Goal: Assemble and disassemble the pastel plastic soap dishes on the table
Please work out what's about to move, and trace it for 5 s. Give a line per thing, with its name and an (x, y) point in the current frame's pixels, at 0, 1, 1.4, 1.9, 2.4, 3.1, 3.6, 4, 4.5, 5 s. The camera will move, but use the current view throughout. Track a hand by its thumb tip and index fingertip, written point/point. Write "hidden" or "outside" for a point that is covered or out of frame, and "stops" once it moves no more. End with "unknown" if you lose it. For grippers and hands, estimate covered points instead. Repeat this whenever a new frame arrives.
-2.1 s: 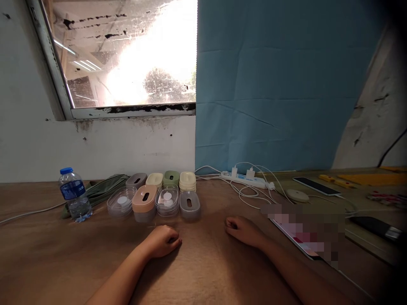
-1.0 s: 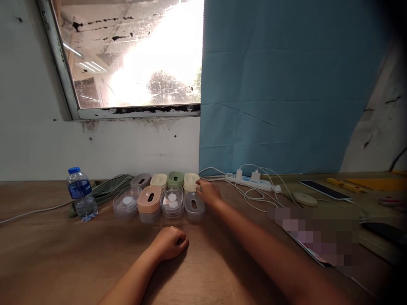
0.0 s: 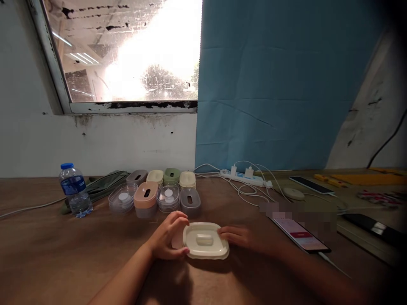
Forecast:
cream soap dish base: (205, 241) (205, 244) (206, 256) (203, 249) (205, 249) (205, 252) (205, 251) (206, 252) (207, 253) hidden
grey slotted soap tray: (190, 199) (204, 218) (204, 236) (203, 237) (205, 238) (205, 239) (205, 239) (206, 240) (207, 241) (206, 228)
clear soap dish lid: (169, 196) (169, 196) (169, 196) (169, 196) (170, 195) (196, 210) (205, 230) (206, 233) (207, 233) (206, 223)
left hand: (189, 251)/(191, 229) (188, 244)/(184, 210) (191, 256)/(192, 225) (168, 211)/(176, 200) (168, 207)/(172, 207) (179, 210)/(172, 206) (188, 219)/(182, 218) (191, 224)/(185, 221) (193, 227)/(190, 224) (186, 220)/(187, 219)
right hand: (230, 237)/(219, 240) (219, 231)/(210, 221) (228, 256)/(211, 240) (218, 263)/(202, 220) (219, 265)/(204, 218) (216, 236)/(213, 206) (218, 253)/(205, 218) (223, 264)/(204, 222) (224, 265)/(204, 229) (218, 245)/(206, 216)

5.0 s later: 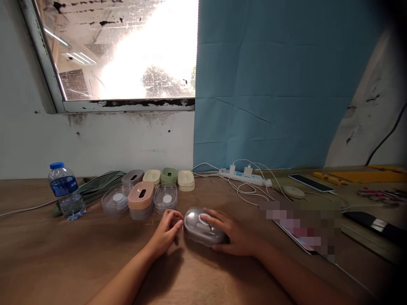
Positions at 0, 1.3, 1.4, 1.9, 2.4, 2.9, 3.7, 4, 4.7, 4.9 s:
grey slotted soap tray: (203, 229) (223, 183) stops
clear soap dish lid: (203, 224) (223, 179) stops
cream soap dish base: (186, 177) (182, 175) (184, 173) (193, 226) (202, 243) stops
pink slotted soap tray: (141, 195) (141, 195) (141, 195) (141, 195) (141, 195) (141, 195) (146, 184) (198, 222) (204, 240) (205, 240)
clear soap dish lid: (165, 197) (165, 197) (165, 197) (166, 197) (177, 199) (207, 223) (226, 205) (237, 199) (216, 213) (214, 216)
left hand: (182, 221)/(183, 220) (162, 214)/(167, 213) (161, 213)/(168, 207) (160, 210)/(168, 207) (171, 212)/(176, 211) (189, 227)/(194, 231) (152, 201)/(153, 193) (185, 239)/(191, 229) (188, 252)/(201, 249) (189, 253)/(201, 250)
right hand: (216, 247)/(204, 216) (181, 182)/(182, 179) (184, 178)/(185, 177) (217, 234)/(214, 231) (221, 240)/(215, 222) (220, 229)/(214, 211) (222, 217)/(233, 190) (231, 213)/(241, 187) (220, 237)/(221, 199) (220, 243)/(216, 203)

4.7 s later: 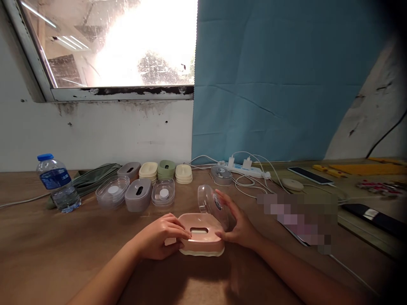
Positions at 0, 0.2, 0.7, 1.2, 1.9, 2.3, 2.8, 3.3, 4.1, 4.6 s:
clear soap dish lid: (213, 206) (211, 209) (203, 219) (202, 221) (202, 223) stops
left hand: (183, 245)/(196, 242) (184, 246)/(196, 243) (184, 245)/(195, 242) (184, 243)/(192, 240) (184, 244)/(191, 242) (184, 253)/(181, 206) (186, 251)/(182, 215) (186, 249)/(182, 214) (186, 252)/(182, 208) (186, 251)/(183, 209)
right hand: (216, 230)/(218, 192) (216, 236)/(213, 196) (214, 244)/(205, 205) (211, 244)/(204, 206) (211, 246)/(201, 209) (210, 248)/(200, 211) (213, 250)/(200, 210) (214, 250)/(200, 210) (211, 255)/(198, 212) (214, 258)/(200, 211)

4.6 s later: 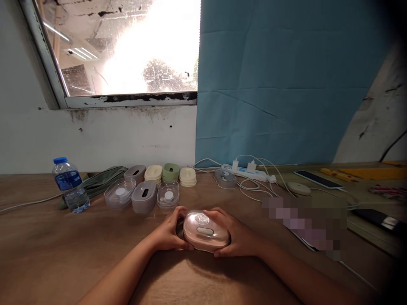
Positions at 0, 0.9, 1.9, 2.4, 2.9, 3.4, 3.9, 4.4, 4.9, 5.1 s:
pink slotted soap tray: (206, 233) (207, 234) (223, 173) (221, 172) (223, 172) stops
clear soap dish lid: (206, 226) (207, 227) (223, 169) (221, 168) (223, 168) stops
cream soap dish base: (188, 175) (188, 175) (188, 175) (188, 175) (188, 175) (187, 174) (193, 218) (199, 239) stops
grey slotted soap tray: (144, 195) (144, 195) (144, 195) (144, 195) (144, 195) (144, 195) (143, 191) (198, 212) (200, 227) (200, 227)
left hand: (191, 252)/(188, 211) (190, 249)/(189, 211) (174, 213)/(168, 207) (177, 215)/(171, 209) (173, 212)/(169, 207) (157, 203)/(159, 197) (150, 200)/(151, 195) (186, 230)/(192, 221) (178, 217)/(186, 211) (165, 205)/(174, 198)
right hand: (219, 260)/(204, 213) (222, 258)/(206, 213) (219, 176)/(230, 166) (221, 183)/(228, 164) (208, 182)/(209, 166) (186, 173)/(187, 173) (217, 233)/(211, 229) (230, 208)/(221, 199) (219, 249)/(203, 218) (220, 246)/(204, 218)

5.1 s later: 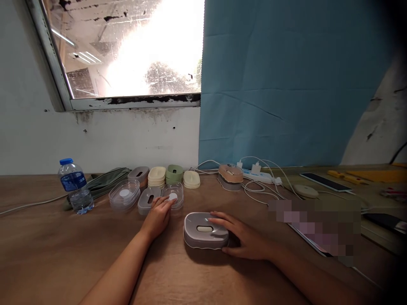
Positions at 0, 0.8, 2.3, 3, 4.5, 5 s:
cream soap dish base: (205, 244) (205, 244) (212, 236) hidden hidden hidden
grey slotted soap tray: (205, 230) (205, 231) (213, 224) (221, 204) (211, 180) (211, 180)
clear soap dish lid: (172, 196) (203, 214) (213, 218) (222, 198) (211, 175) (211, 175)
left hand: (169, 207)/(179, 200) (184, 212)/(185, 203) (188, 219)/(190, 214) (177, 219)/(182, 216) (178, 218)/(181, 217) (159, 207)/(164, 202)
right hand: (227, 250)/(210, 221) (223, 237)/(215, 213) (230, 239)/(220, 210) (230, 217)/(219, 202) (191, 184)/(189, 183) (207, 187)/(207, 184)

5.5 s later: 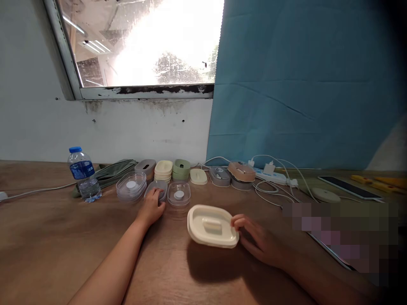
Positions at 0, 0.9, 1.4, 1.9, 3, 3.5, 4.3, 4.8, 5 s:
cream soap dish base: (212, 226) (213, 247) (213, 247) (213, 247) (213, 247) (213, 247) (219, 247) hidden hidden
grey slotted soap tray: (156, 191) (187, 187) (211, 224) (209, 229) (211, 231) (208, 232) (216, 232) (219, 167) (218, 171)
clear soap dish lid: (179, 194) (179, 194) (179, 194) (179, 194) (210, 210) (205, 224) (215, 224) (219, 162) (218, 166)
left hand: (161, 201)/(166, 192) (184, 205)/(188, 195) (199, 241)/(208, 234) (197, 245)/(205, 241) (192, 212)/(193, 215) (186, 224)/(192, 211) (193, 222)/(197, 211) (172, 198)/(171, 198) (169, 198)/(169, 198)
right hand: (241, 237)/(237, 236) (242, 228)/(233, 214) (239, 248)/(224, 229) (238, 261)/(218, 239) (232, 239)/(229, 210) (225, 248)/(215, 216) (233, 261)/(225, 225) (216, 172)/(220, 163) (215, 173)/(222, 165)

